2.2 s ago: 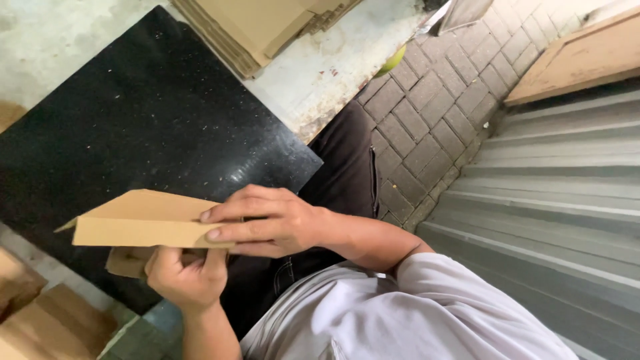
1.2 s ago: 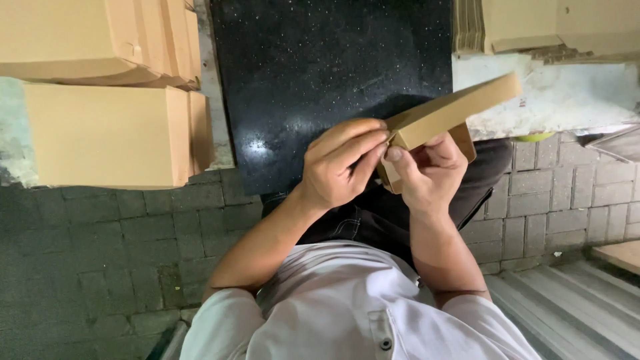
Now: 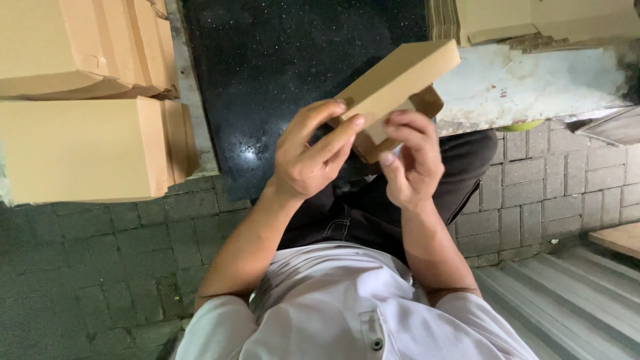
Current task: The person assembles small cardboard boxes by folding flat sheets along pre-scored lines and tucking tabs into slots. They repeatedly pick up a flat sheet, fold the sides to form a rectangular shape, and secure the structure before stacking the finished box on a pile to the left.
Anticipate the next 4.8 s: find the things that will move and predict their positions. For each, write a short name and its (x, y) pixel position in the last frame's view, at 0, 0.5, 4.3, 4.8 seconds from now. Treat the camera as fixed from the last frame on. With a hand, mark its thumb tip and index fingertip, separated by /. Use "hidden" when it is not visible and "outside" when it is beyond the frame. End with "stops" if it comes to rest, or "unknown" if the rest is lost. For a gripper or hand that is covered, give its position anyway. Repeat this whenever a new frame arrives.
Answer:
brown cardboard box: (395, 95) (378, 93) (89, 134) (89, 134)
foldable brown cardboard box blank: (540, 18) (540, 18) (407, 46) (339, 61)
left hand: (354, 125)/(360, 118) (334, 123)/(341, 109) outside (376, 153)/(375, 125)
right hand: (385, 149)/(392, 125) (402, 134)/(433, 90) (577, 101)/(607, 81) (411, 62)/(420, 59)

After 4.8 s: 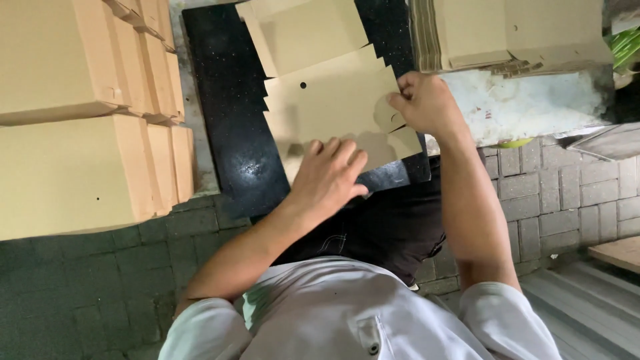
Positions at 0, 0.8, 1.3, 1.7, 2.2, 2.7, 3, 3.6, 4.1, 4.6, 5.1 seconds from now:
foldable brown cardboard box blank: (325, 90) outside outside outside outside (353, 0) outside outside outside outside outside
left hand: (359, 181)/(357, 154) (328, 39)/(322, 47) (335, 26)/(336, 14) (340, 30)/(343, 11) (332, 19)/(339, 19) (309, 6)/outside (301, 15)/(299, 30) (309, 16)/(310, 25) (329, 27)/(326, 29) (330, 35)/(320, 47) (272, 28)/(265, 36)
right hand: (393, 93)/(401, 89) (360, 1)/outside (347, 21)/outside (346, 23)/outside (338, 29)/(342, 23) (400, 20)/(415, 20) (403, 5)/outside (352, 18)/(354, 23) (338, 28)/(334, 10) (336, 42)/(324, 19) outside

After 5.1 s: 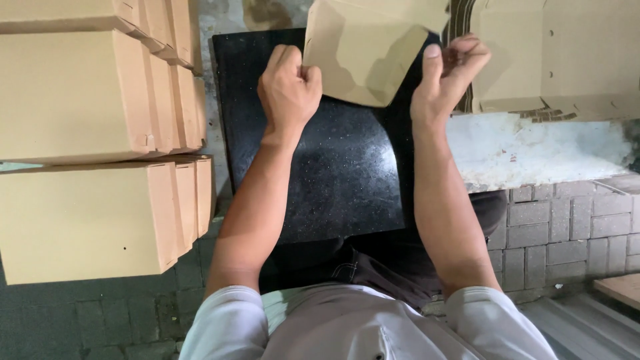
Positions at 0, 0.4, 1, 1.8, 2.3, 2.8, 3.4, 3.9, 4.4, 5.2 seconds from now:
foldable brown cardboard box blank: (368, 50) (374, 54) (294, 70) (302, 63) (304, 65) (371, 51) (375, 48) (415, 52) (411, 69) (415, 78)
left hand: (299, 72)/(292, 81) (304, 74)/(301, 68) (321, 61)/(323, 59) (360, 89)/(362, 84) (349, 76)/(354, 81) (338, 68)/(319, 45) (333, 69)/(299, 41) (354, 76)/(356, 76) (364, 81)/(364, 74) (374, 78)/(365, 83)
right hand: (430, 49)/(444, 46) (382, 64)/(425, 52) (349, 91)/(365, 90) (362, 72)/(366, 82) (358, 77)/(361, 70) (407, 51)/(401, 45) (382, 84)/(378, 75) (393, 67)/(397, 81) (394, 62)/(394, 49) (423, 53)/(432, 49)

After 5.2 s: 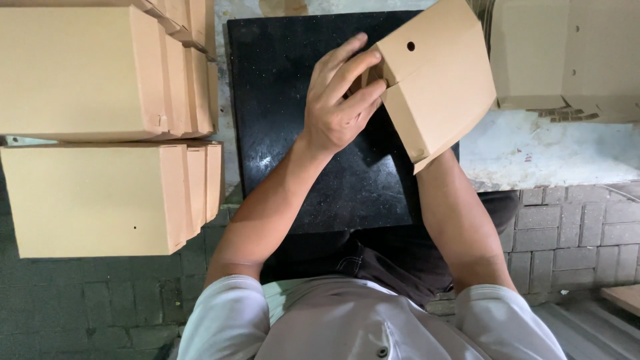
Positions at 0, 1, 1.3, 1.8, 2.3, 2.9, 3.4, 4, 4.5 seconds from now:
foldable brown cardboard box blank: (432, 80) (367, 78) (353, 51) (340, 48) (335, 46) (335, 48) (328, 50) stops
left hand: (389, 78)/(380, 83) (326, 50)/(302, 55) (398, 110)/(372, 79) (372, 83)/(369, 80) (376, 85)/(370, 88) (381, 88)/(379, 89) (382, 92)/(374, 98) (371, 98)/(359, 85) (378, 98)/(362, 76)
right hand: (441, 54)/(451, 50) (408, 68)/(413, 57) (403, 91)/(422, 40) (400, 81)/(400, 79) (386, 86)/(390, 82) (385, 90)/(389, 86) (387, 96)/(388, 90) (370, 122)/(393, 97) (368, 116)/(385, 91)

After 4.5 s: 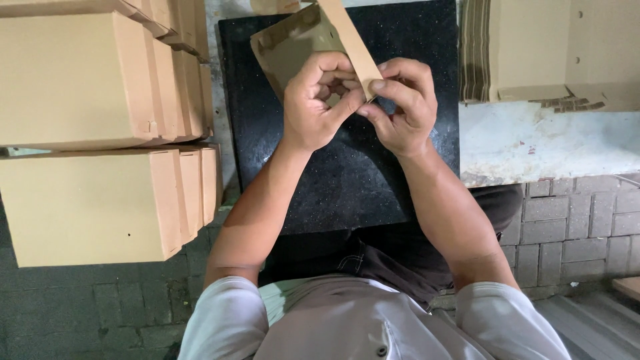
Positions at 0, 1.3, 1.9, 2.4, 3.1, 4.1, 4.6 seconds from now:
foldable brown cardboard box blank: (318, 45) (365, 31) (384, 34) (391, 32) (375, 40) (381, 32) (377, 24)
left hand: (369, 91)/(352, 70) (365, 75)/(364, 72) (374, 83)/(371, 81) (376, 84)/(372, 82) (326, 52)/(321, 33) (359, 74)/(355, 52) (385, 82)/(357, 58)
right hand: (360, 110)/(376, 84) (392, 68)/(393, 60) (389, 82)/(386, 83) (386, 83)/(392, 83) (402, 74)/(408, 53) (383, 75)/(388, 31) (398, 94)/(406, 10)

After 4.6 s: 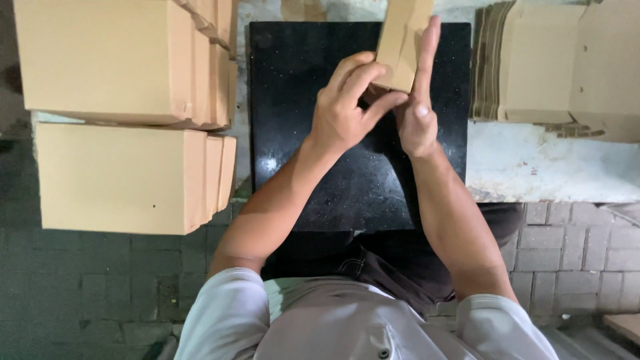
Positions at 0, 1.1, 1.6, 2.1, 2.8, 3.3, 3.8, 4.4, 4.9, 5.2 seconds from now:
flat die-cut cardboard sheet: (572, 65) (572, 65) (572, 65) (572, 65) (572, 65) (592, 6) (481, 18) (363, 31) outside outside
right hand: (416, 107)/(430, 32) (328, 90)/(321, 83) (323, 92)/(317, 88) (324, 39)/(320, 37) (329, 58)/(338, 43) (314, 58)/(324, 22) outside (400, 33)/(404, 1) (425, 30)/(436, 5) (411, 42)/outside

